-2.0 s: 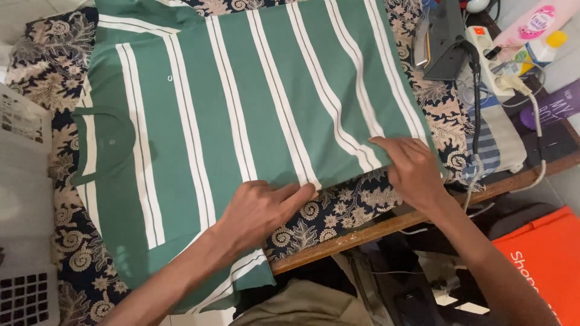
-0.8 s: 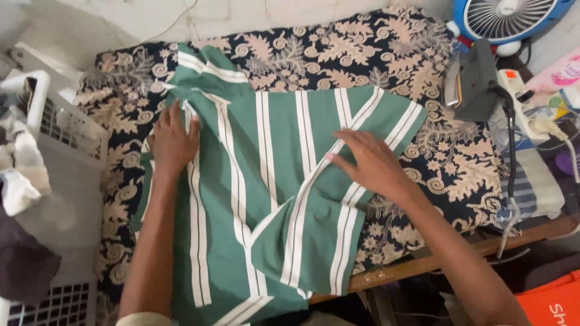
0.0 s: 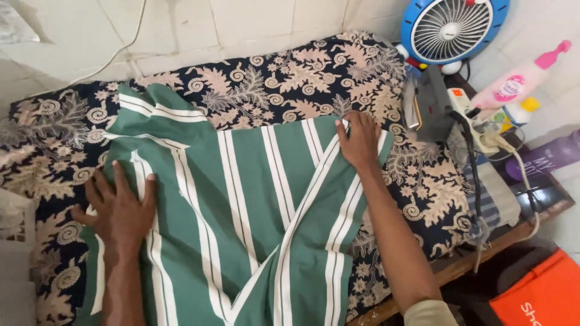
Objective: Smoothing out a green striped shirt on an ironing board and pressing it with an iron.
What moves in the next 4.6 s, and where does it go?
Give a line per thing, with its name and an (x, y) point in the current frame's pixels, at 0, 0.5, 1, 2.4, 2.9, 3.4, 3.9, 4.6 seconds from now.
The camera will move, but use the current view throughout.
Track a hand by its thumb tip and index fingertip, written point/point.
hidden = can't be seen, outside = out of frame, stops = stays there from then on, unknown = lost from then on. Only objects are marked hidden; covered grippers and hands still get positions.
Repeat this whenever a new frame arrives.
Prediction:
green shirt with white stripes: (231, 217) (205, 244) (204, 280) outside outside outside (277, 262) (266, 271)
left hand: (153, 177)/(113, 162) (132, 175)/(106, 164) (121, 178)/(100, 167) outside/(520, 309) outside outside (273, 146)/(284, 146) (328, 244)/(316, 200)
right hand: (338, 123)/(344, 120) outside (258, 297)/(266, 287) (396, 270)/(345, 206) outside (456, 281)/(450, 283) (374, 157)/(374, 153) (339, 184)/(357, 169)

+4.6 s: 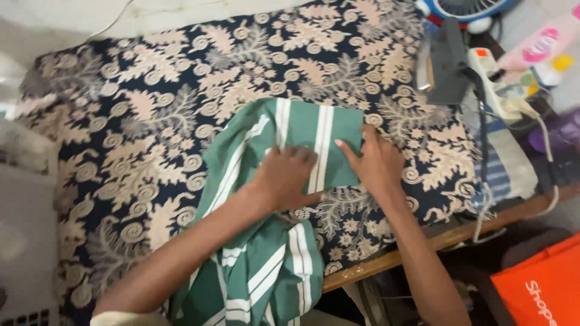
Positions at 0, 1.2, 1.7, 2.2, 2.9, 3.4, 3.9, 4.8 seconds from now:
green shirt with white stripes: (263, 222) (257, 223) (258, 204) (276, 196) (273, 201) (273, 199) (273, 198) (278, 193)
left hand: (322, 200)/(315, 158) (264, 162)/(266, 149) (257, 113)/(253, 96) (281, 135)/(283, 117) (280, 135)/(282, 114) (280, 137)/(283, 115) (280, 136)/(283, 115) (258, 125)/(265, 107)
right hand: (341, 144)/(361, 131) (314, 147)/(330, 119) (294, 89)/(309, 68) (287, 101)/(298, 80) (293, 100)/(299, 84) (296, 102)/(299, 83) stops

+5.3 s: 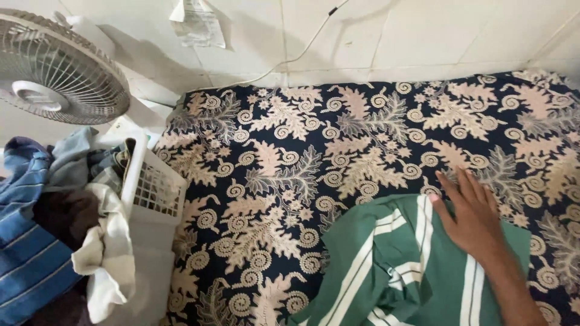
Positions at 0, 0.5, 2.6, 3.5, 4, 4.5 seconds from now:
white table fan: (56, 72) hidden (59, 84) (57, 79) (54, 77) (64, 78)

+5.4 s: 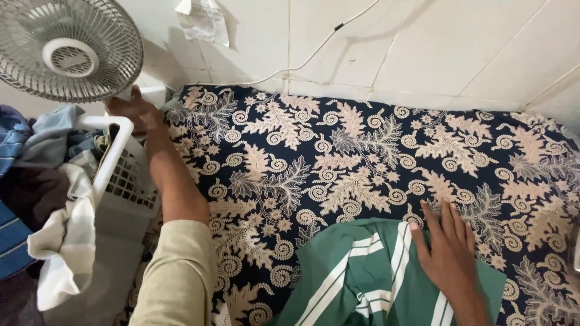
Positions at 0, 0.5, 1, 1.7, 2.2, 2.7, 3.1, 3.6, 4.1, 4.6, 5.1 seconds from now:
green shirt with white stripes: (372, 290) (372, 290) (372, 290) (333, 314) (334, 308) (327, 314) (321, 298) (328, 325) (328, 305) (326, 313) (327, 311)
white table fan: (69, 49) (70, 51) (63, 49) (150, 118) hidden hidden hidden hidden hidden hidden hidden
left hand: (121, 87)/(107, 85) (115, 95)/(110, 90) (141, 123)/(127, 104) (383, 266)/(398, 244) outside/(416, 260) outside/(441, 325) outside/(435, 324) outside (413, 325)/(403, 244) (416, 320)/(419, 278) (411, 324)/(418, 254)
right hand: (412, 226)/(424, 201) (412, 223)/(424, 197) (413, 226)/(424, 200) (480, 304)/(509, 284) (502, 306)/(516, 310) outside outside outside (439, 306)/(452, 268) (430, 239)/(446, 236) (435, 233)/(451, 222)

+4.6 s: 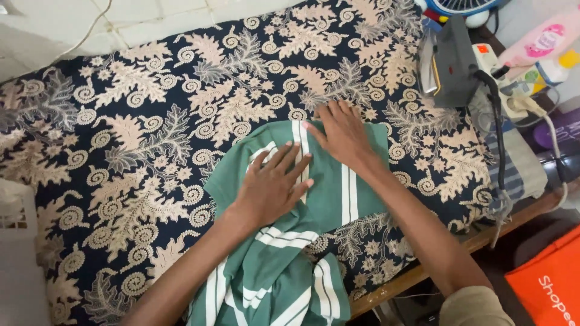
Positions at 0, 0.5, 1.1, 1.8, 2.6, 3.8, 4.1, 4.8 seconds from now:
green shirt with white stripes: (276, 235) (276, 233) (277, 230) (277, 239) (276, 234) (288, 221) (287, 224) (275, 227)
dark grey clothes iron: (449, 63) (449, 63) (449, 63) (449, 63) (449, 63) (453, 69) (457, 68) (365, 165)
left hand: (311, 189)/(307, 159) (310, 195)/(300, 142) (310, 202)/(297, 133) (339, 206)/(332, 166) (340, 171)/(337, 139) (260, 148)/(255, 123) (261, 149)/(262, 130) (258, 148)/(261, 141)
right hand: (308, 127)/(321, 118) (309, 119)/(316, 104) (344, 148)/(349, 123) (320, 167)/(327, 142) (340, 145)/(343, 121) (454, 33)/(481, 37) (454, 32)/(473, 24) (357, 142)/(356, 112)

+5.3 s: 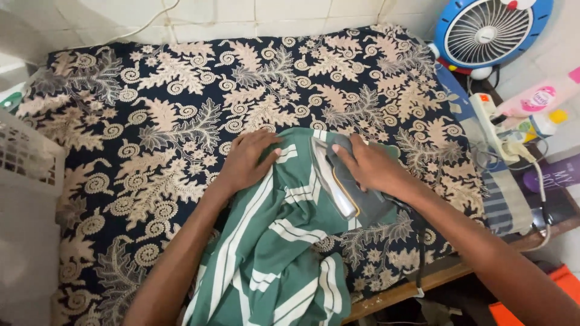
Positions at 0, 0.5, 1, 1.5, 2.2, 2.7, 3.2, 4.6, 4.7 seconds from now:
dark grey clothes iron: (349, 178) (327, 147) (336, 176) (321, 144) (321, 154) (322, 142) (335, 181) (328, 159) (321, 146)
left hand: (280, 150)/(284, 142) (277, 147)/(282, 136) (278, 147)/(283, 135) (277, 146)/(280, 134) (277, 146)/(280, 132) (278, 149)/(278, 134) (278, 151)/(279, 135) (310, 225)/(302, 209) (318, 244)/(308, 220)
right hand: (336, 150)/(349, 152) (318, 118)/(328, 119) (325, 147)/(336, 143) (307, 115)/(320, 118) (311, 125)/(323, 125) (307, 112)/(322, 110) (326, 155)/(336, 152) (317, 130)/(330, 129) (310, 116)/(323, 115)

